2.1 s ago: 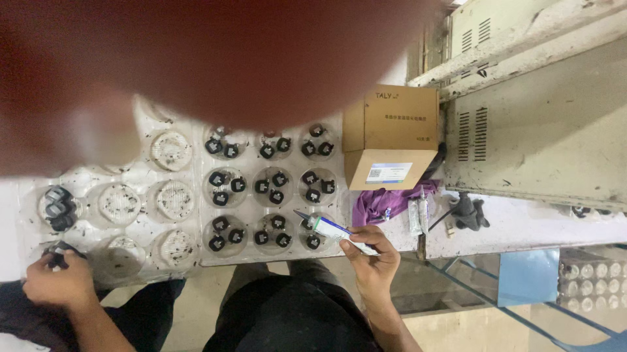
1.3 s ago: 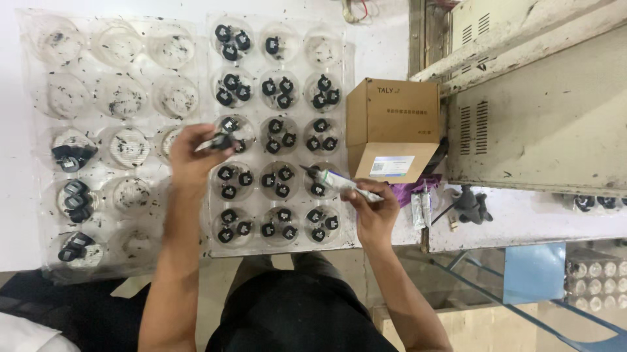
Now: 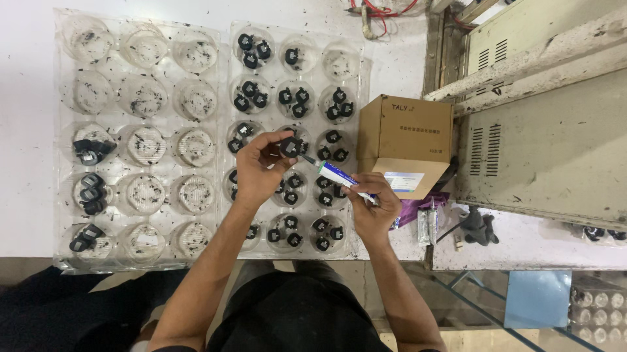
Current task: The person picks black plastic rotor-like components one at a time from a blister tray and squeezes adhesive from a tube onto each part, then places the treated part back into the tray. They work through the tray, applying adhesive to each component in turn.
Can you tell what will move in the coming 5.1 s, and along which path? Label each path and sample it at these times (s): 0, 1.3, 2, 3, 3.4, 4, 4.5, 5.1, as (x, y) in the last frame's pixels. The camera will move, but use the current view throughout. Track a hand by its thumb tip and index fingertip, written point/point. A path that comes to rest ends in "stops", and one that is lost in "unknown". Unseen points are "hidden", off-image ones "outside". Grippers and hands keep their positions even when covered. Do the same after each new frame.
blue and white adhesive tube: (340, 177) (338, 182) (341, 182) (366, 181) (359, 208) (349, 197) (313, 197) (320, 205)
black plastic rotor component: (291, 148) (294, 153) (305, 164) (288, 114) (304, 63) stops
left hand: (292, 160)/(290, 136) (298, 166)/(294, 140) (299, 172)/(305, 157) (292, 125)/(283, 108) (300, 72)/(301, 58) (250, 111)/(249, 99) (123, 249)/(103, 241) (101, 234)/(87, 223)
right hand: (345, 187)/(356, 189) (344, 189)/(351, 194) (347, 189)/(354, 195) (369, 191)/(380, 193) (364, 219)/(372, 219) (353, 209)/(362, 208) (320, 207)/(328, 204) (325, 214)/(333, 211)

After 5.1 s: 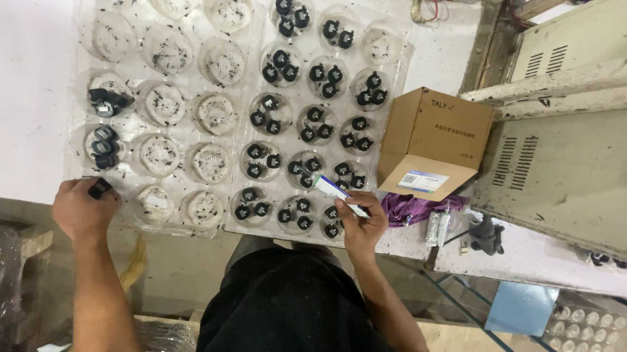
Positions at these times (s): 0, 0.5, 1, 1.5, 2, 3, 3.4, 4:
blue and white adhesive tube: (336, 193) (370, 185) (381, 195) (369, 168) (366, 162) (365, 164) (366, 167) (369, 167)
black plastic rotor component: (99, 189) (225, 143) (338, 144) (329, 128) (327, 127) (327, 130) (327, 131) (329, 141)
left hand: (109, 188)/(96, 175) (235, 149)/(209, 133) (335, 158)/(339, 130) (325, 140)/(330, 113) (322, 140)/(328, 113) (325, 145)/(329, 117) (325, 147)/(329, 118) (327, 151)/(327, 129)
right hand: (340, 203)/(349, 201) (375, 198)/(388, 199) (389, 204)/(396, 213) (371, 177)/(385, 185) (368, 172)/(379, 178) (372, 173)/(379, 181) (373, 174)/(381, 184) (372, 175)/(384, 183)

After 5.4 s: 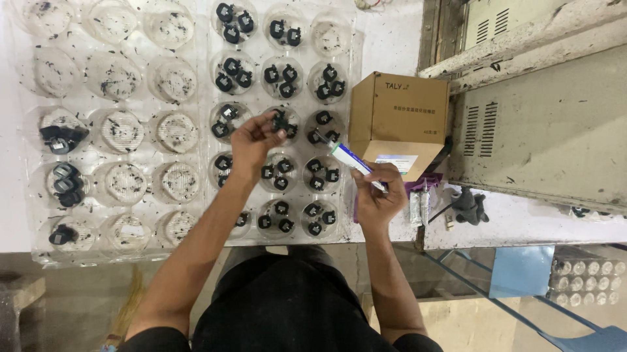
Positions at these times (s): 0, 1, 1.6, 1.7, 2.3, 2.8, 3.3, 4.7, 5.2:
blue and white adhesive tube: (353, 161) (359, 186) (356, 187) (356, 188) (336, 178) (306, 186) (337, 180) (335, 214) (336, 198)
black plastic rotor component: (279, 122) (280, 18) stops
black plastic rotor component: (63, 235) (63, 235) (63, 235) (63, 235) (64, 234) (65, 234) (83, 204) (270, 185) (275, 167)
left hand: (283, 136)/(275, 116) outside/(271, 7) (281, 44)/(263, 39) (282, 44)/(263, 38) (78, 177)/(71, 167) (80, 230)/(65, 219) (103, 206)/(67, 199) (279, 191)/(274, 161) (282, 177)/(280, 145)
right hand: (356, 170)/(368, 176) (362, 196)/(372, 200) (359, 197)/(369, 199) (360, 198)/(370, 201) (342, 188)/(353, 190) (312, 195)/(324, 195) (347, 192)/(356, 194) (344, 218)/(355, 236) (350, 206)/(357, 221)

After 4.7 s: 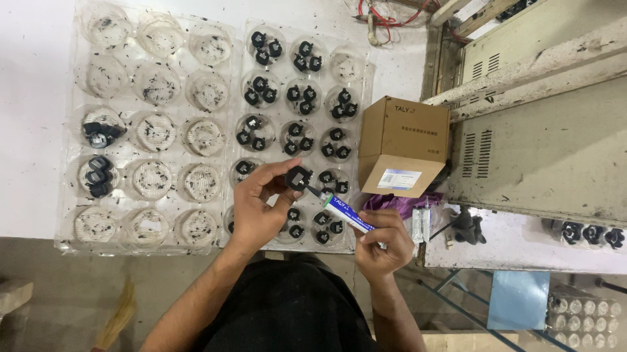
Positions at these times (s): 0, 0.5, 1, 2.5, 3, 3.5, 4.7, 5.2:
blue and white adhesive tube: (349, 215) (348, 202) (358, 196) (385, 215) (392, 224) (366, 200) (334, 220) (349, 235)
black plastic rotor component: (298, 178) (300, 166) (305, 171) (341, 68) (340, 59) stops
black plastic rotor component: (100, 189) (100, 189) (100, 189) (100, 189) (100, 189) (100, 189) (85, 181) (274, 174)
left hand: (299, 191)/(299, 162) (301, 180)/(302, 151) (306, 182)/(306, 159) (340, 77)/(338, 61) (337, 68)/(336, 48) (211, 141)/(207, 127) (97, 180)/(79, 183) (283, 185)/(269, 159)
right hand: (356, 220)/(367, 235) (361, 211)/(368, 224) (361, 204)/(375, 219) (386, 226)/(398, 237) (391, 234)/(402, 244) (368, 210)/(381, 218) (336, 228)/(351, 237) (349, 243)/(364, 261)

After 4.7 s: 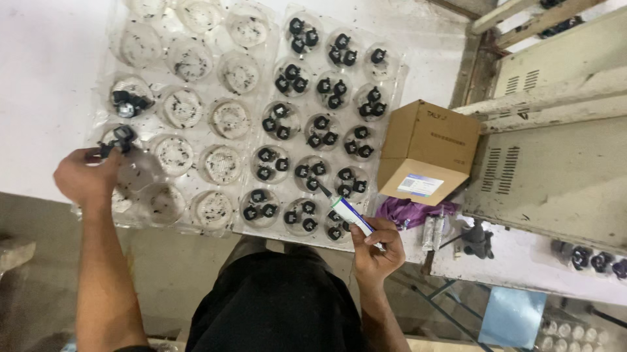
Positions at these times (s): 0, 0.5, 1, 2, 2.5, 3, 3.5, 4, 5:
blue and white adhesive tube: (354, 218) (368, 236) (389, 253) (384, 245) (384, 245) (395, 245) (391, 243) (417, 251) (432, 232)
black plastic rotor component: (108, 149) (306, 166) (346, 201) (344, 198) (341, 196) (354, 211) (349, 208) (319, 131) (373, 76)
left hand: (117, 149)/(99, 150) (308, 178)/(298, 149) (335, 213)/(347, 182) (339, 216)/(347, 179) (342, 213)/(346, 178) (346, 222)/(352, 198) (340, 216)/(352, 199) (319, 145)/(314, 124) (363, 76)/(372, 70)
right hand: (354, 227)/(369, 238) (367, 243)/(382, 263) (388, 257)/(402, 281) (387, 249)/(399, 273) (388, 248)/(402, 273) (398, 247)/(410, 273) (391, 245)/(407, 272) (415, 257)/(428, 282) (431, 240)/(444, 258)

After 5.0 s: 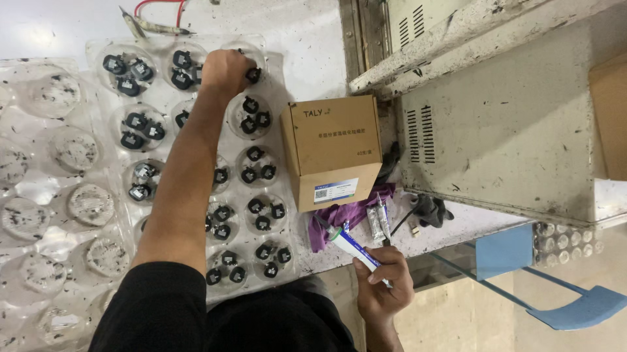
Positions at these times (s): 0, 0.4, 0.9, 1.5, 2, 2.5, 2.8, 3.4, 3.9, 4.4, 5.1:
blue and white adhesive tube: (355, 248) (347, 242) (285, 264) (305, 259) (284, 307) (281, 316) (285, 308) (284, 303) (284, 297) (282, 301) (283, 286)
black plastic rotor component: outside outside outside outside (152, 316) (184, 308) (190, 301) (192, 288) (202, 282) (216, 284) (209, 277)
left hand: (245, 77)/(253, 66) (210, 126)/(204, 110) outside outside (187, 299)/(167, 281) (201, 299)/(191, 272) (208, 298)/(199, 269) (211, 290)/(200, 257) (222, 287)/(213, 252) (225, 292)/(229, 256) (207, 281)/(228, 252)
right hand: (356, 258)/(374, 275) (351, 252)/(369, 267) (288, 273)/(308, 287) (311, 273)/(330, 282) (284, 316)/(308, 335) (280, 318)/(305, 341) (296, 309)/(308, 340) (301, 307)/(311, 337) (288, 300)/(308, 327) (290, 298)/(307, 330) (303, 293)/(311, 319)

